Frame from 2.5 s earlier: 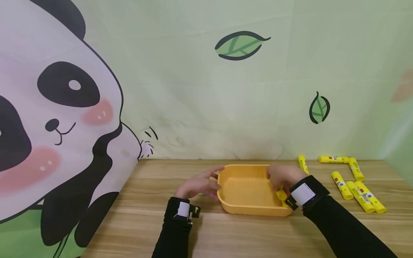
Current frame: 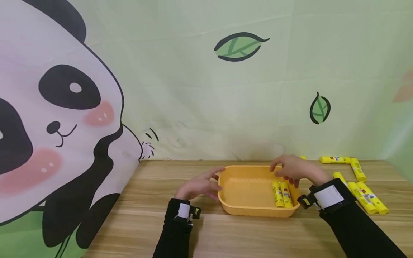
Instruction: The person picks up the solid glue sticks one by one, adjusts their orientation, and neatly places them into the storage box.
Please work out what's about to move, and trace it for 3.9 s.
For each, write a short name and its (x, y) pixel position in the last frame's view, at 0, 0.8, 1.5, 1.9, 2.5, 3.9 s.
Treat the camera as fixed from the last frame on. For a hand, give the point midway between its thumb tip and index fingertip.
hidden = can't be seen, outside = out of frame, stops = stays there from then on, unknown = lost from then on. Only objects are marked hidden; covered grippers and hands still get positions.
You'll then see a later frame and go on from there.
right hand: (264, 171) (266, 168) (270, 166) (272, 165) (276, 163) (294, 156)

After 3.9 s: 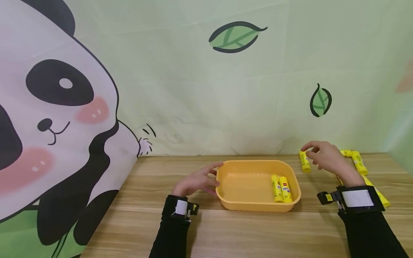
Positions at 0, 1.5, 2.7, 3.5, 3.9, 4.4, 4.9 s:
right hand: (294, 150) (295, 151) (290, 155) (294, 160) stops

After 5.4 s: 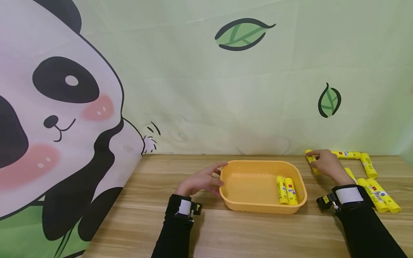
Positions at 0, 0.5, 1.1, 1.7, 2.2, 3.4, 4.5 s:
yellow glue stick: (313, 162) (310, 157) (306, 154) (305, 154) (303, 151) (289, 154) (281, 160)
right hand: (300, 157) (296, 153) (292, 150) (291, 150) (289, 147) (276, 151) (268, 157)

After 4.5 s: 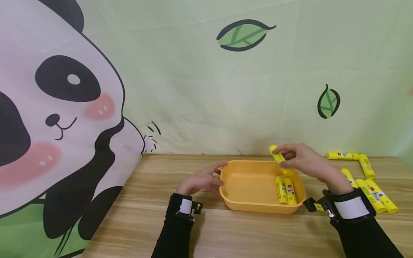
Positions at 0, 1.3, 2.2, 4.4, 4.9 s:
yellow glue stick: (281, 161) (273, 171) (275, 174) (272, 194) (272, 194)
right hand: (267, 157) (261, 169) (261, 171) (263, 187) (263, 187)

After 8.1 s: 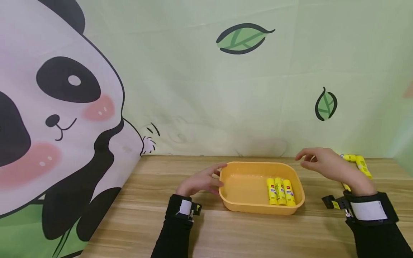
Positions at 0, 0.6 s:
right hand: (288, 160) (303, 158)

